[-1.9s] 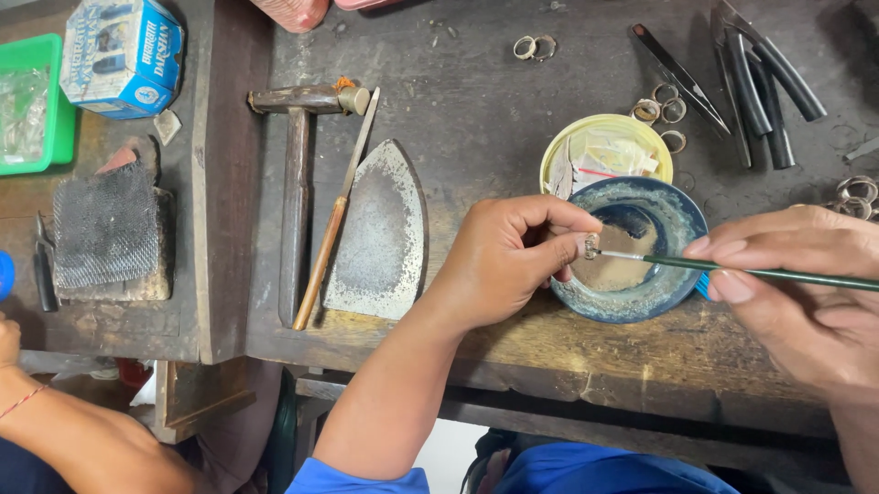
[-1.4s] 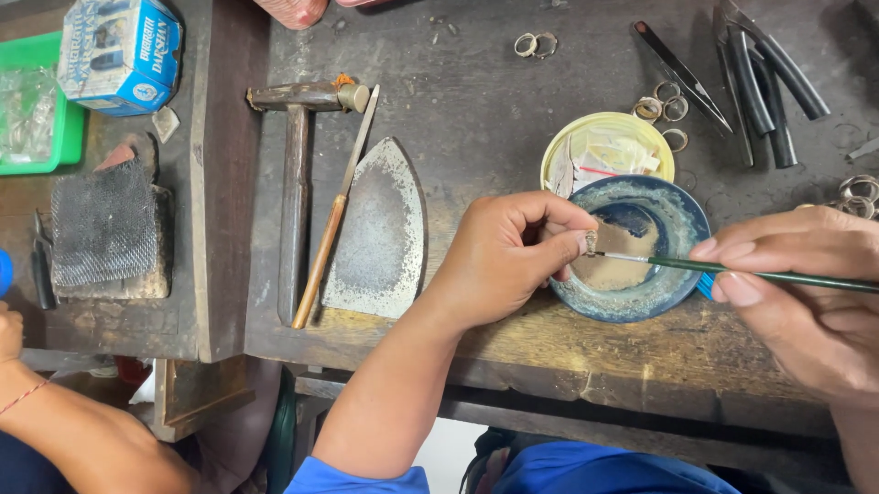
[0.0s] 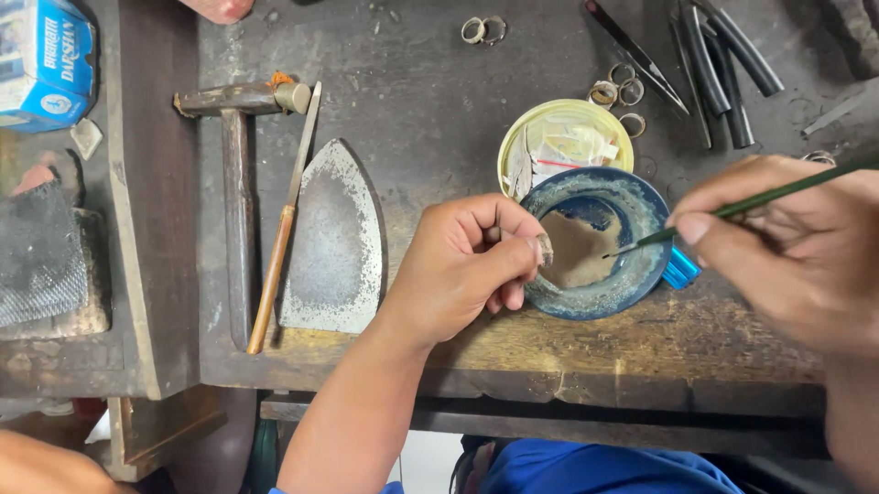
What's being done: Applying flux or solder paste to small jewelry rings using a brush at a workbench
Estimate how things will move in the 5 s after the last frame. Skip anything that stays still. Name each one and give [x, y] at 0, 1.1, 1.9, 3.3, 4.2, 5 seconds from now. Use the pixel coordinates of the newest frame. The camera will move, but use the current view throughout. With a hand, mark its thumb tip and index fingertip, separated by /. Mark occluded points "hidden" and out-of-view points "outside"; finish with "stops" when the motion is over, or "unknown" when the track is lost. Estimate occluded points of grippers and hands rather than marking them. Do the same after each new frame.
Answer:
thin green-handled brush: [742, 207] [740, 204] [716, 274] [730, 187] [720, 275] [736, 204]
left hand: [531, 254]/[535, 255] [534, 244]/[528, 253] [537, 240]/[538, 251] [538, 232]/[516, 251] [537, 232]/[519, 251] [543, 231]/[531, 252]
right hand: [679, 218]/[677, 217] [712, 195]/[695, 199] [684, 274]/[696, 257] [696, 180]/[691, 180] [684, 270]/[685, 253] [709, 196]/[690, 200]

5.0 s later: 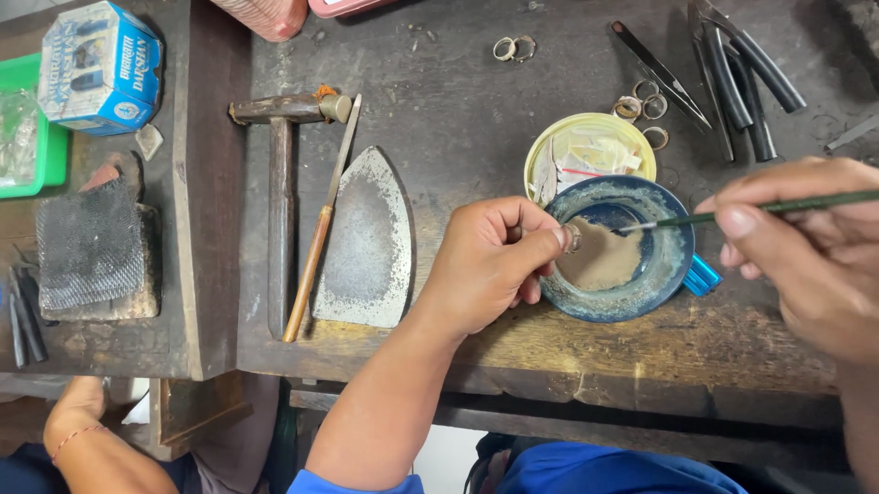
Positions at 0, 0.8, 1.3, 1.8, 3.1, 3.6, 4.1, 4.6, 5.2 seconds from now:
thin green-handled brush: [753, 210] [752, 195] [731, 286] [725, 294] [754, 214] [749, 195] [753, 197] [735, 271] [727, 282]
right hand: [726, 202]/[708, 205] [715, 192]/[709, 192] [705, 283]/[703, 266] [690, 284]/[690, 272] [692, 218]/[691, 226] [705, 196]/[697, 204] [717, 190]/[707, 196] [711, 273]/[719, 257] [706, 284]/[704, 263]

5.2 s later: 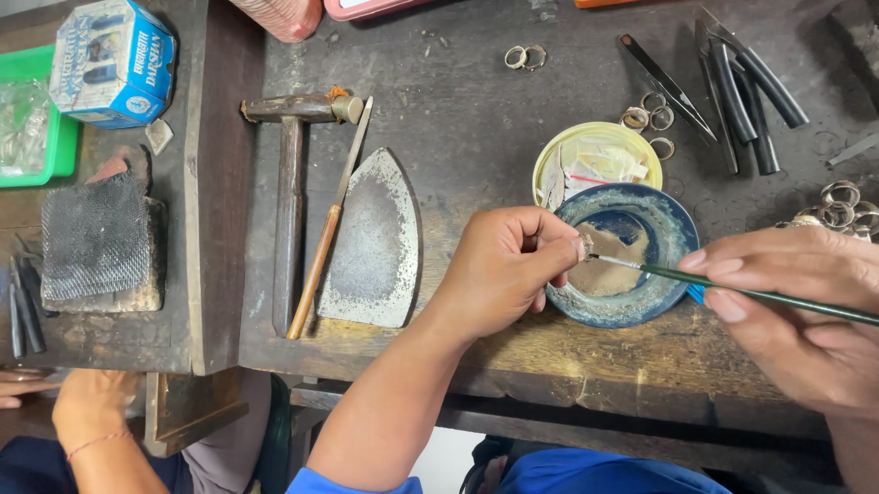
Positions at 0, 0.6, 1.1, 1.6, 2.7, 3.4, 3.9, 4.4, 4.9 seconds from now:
thin green-handled brush: [738, 288] [742, 295] [758, 203] [758, 204] [745, 278] [743, 284] [742, 287] [764, 204] [761, 205]
left hand: [578, 247]/[574, 261] [579, 245]/[574, 260] [585, 250]/[578, 263] [581, 249]/[577, 261] [594, 250]/[603, 260] [590, 252]/[595, 264] [581, 255]/[585, 266] [578, 252]/[566, 271] [575, 249]/[559, 272]
right hand: [717, 290]/[716, 269] [721, 296]/[709, 277] [700, 201]/[701, 200] [702, 206]/[703, 206] [723, 286]/[730, 259] [727, 290]/[727, 264] [727, 292]/[726, 271] [705, 205]/[707, 204] [709, 208]/[707, 209]

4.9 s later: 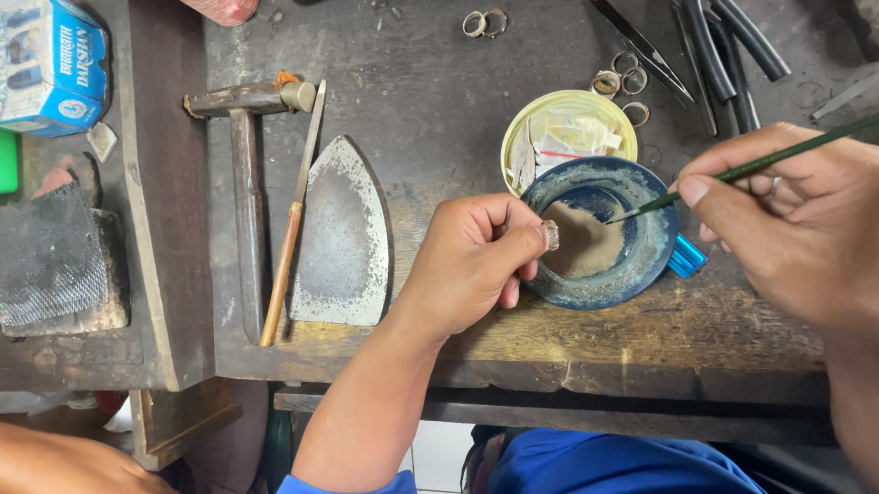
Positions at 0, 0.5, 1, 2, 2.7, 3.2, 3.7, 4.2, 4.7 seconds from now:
small silver ring: [551, 235] [549, 230] [550, 227] [550, 233] [558, 230] [551, 224] [550, 224] [551, 223] [574, 232]
thin green-handled brush: [742, 170] [723, 258] [719, 264] [750, 169] [750, 169] [727, 259] [719, 271] [717, 279] [744, 255]
left hand: [546, 233]/[531, 259] [548, 225]/[529, 251] [548, 223]/[529, 252] [546, 233]/[540, 248] [548, 226]/[537, 230] [541, 211]/[529, 219] [541, 210]/[529, 218] [539, 210]/[531, 219] [559, 224]/[570, 212]
right hand: [687, 177]/[685, 178] [700, 260]/[711, 240] [683, 263]/[694, 242] [690, 171]/[690, 178] [690, 172]/[687, 180] [704, 262]/[706, 240] [680, 267]/[682, 249] [679, 273]/[680, 260] [718, 267]/[731, 237]

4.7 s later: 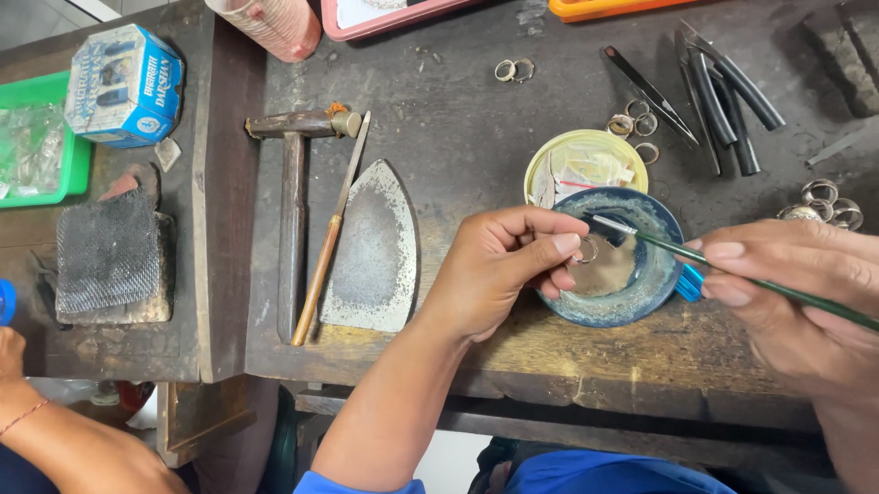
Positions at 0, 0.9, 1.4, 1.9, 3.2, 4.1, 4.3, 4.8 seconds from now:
small silver ring: [585, 248] [579, 236] [576, 228] hidden [605, 266] [618, 296] [595, 258] [578, 234]
thin green-handled brush: [732, 270] [758, 217] [752, 234] [760, 231] [651, 295] [720, 222] [792, 219] [748, 218]
left hand: [572, 241]/[582, 231] [555, 248]/[588, 232] [541, 241]/[586, 239] [547, 242]/[580, 229] [610, 279]/[587, 265] [605, 287]/[624, 287] [586, 261]/[597, 255] [572, 243]/[573, 228]
right hand: [711, 281]/[721, 255] [672, 237]/[671, 239] [700, 234]/[696, 243] [691, 236]/[689, 241] [660, 264]/[615, 255] [671, 250]/[640, 252] [811, 185]/[707, 176] [673, 251]/[668, 253]

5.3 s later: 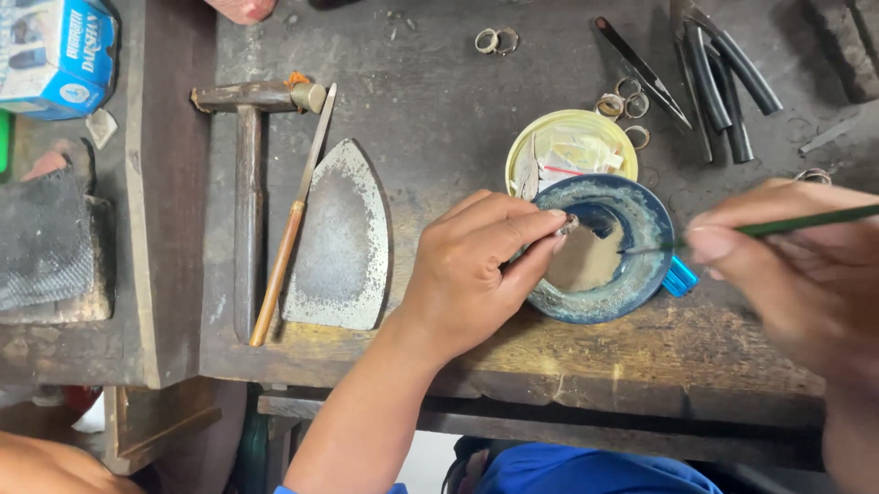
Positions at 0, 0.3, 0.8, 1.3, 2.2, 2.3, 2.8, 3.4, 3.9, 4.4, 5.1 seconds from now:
small silver ring: [566, 225] [560, 222] [563, 221] [561, 220] [577, 234] [579, 235] [580, 238] [577, 237] [579, 237] [577, 239] [574, 246]
thin green-handled brush: [760, 231] [750, 198] [753, 186] [741, 188] [762, 238] [755, 249] [750, 260] [747, 266] [740, 269] [738, 276] [728, 291]
left hand: [558, 233]/[563, 221] [553, 230]/[554, 218] [557, 230]/[559, 216] [554, 227]/[556, 214] [570, 242]/[572, 227] [569, 244]/[571, 229] [571, 244]/[573, 229] [572, 249]/[573, 234] [573, 247]/[574, 236] [574, 248]/[575, 240] [579, 256]/[572, 254]
right hand: [696, 232]/[694, 230] [696, 215]/[693, 192] [687, 195]/[691, 193] [674, 194]/[680, 191] [747, 234]/[758, 228] [724, 254]/[745, 239] [708, 262]/[724, 247] [722, 266]/[738, 250] [706, 264]/[706, 256] [707, 274]/[711, 258] [686, 280]/[695, 269]

